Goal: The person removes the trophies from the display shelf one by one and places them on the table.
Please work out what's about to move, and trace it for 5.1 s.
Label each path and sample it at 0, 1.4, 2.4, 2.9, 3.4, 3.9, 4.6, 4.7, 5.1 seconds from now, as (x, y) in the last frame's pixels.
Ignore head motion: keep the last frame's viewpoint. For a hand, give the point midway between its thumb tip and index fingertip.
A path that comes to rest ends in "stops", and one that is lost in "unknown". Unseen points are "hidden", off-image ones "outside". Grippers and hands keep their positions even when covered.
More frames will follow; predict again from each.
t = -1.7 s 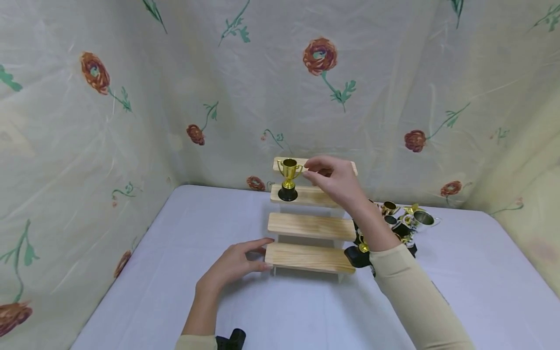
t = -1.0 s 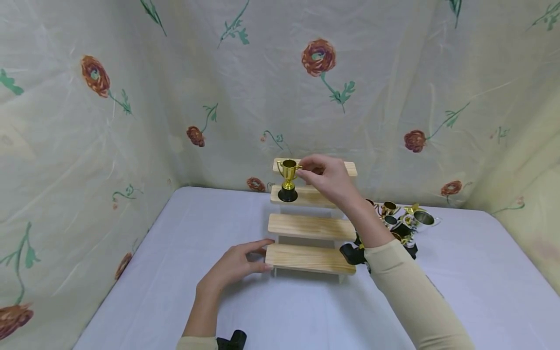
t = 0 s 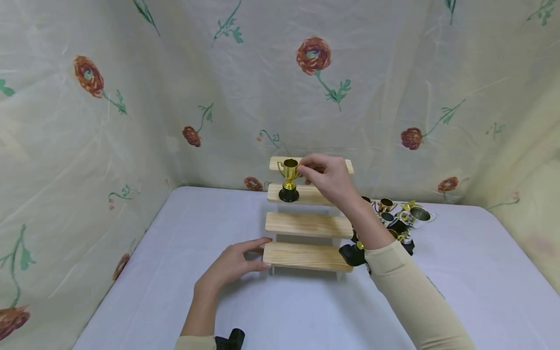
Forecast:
small gold trophy with black base: (290, 180) (311, 188) (321, 191) (331, 192) (337, 194) (341, 196) (351, 199) (354, 199) (365, 203)
right hand: (307, 170) (329, 173) (339, 176) (349, 178) (355, 180) (359, 182) (369, 186) (372, 187) (383, 189)

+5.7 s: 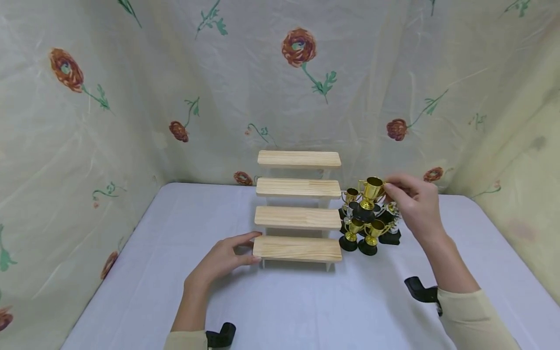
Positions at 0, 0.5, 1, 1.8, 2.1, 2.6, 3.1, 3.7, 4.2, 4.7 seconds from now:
small gold trophy with black base: (368, 199) (374, 203) (380, 206) (391, 212) (395, 212) (402, 215) (410, 218) (406, 226) (400, 235) (396, 241)
right hand: (386, 184) (392, 188) (398, 191) (408, 197) (413, 198) (420, 201) (429, 204) (422, 212) (417, 221) (413, 226)

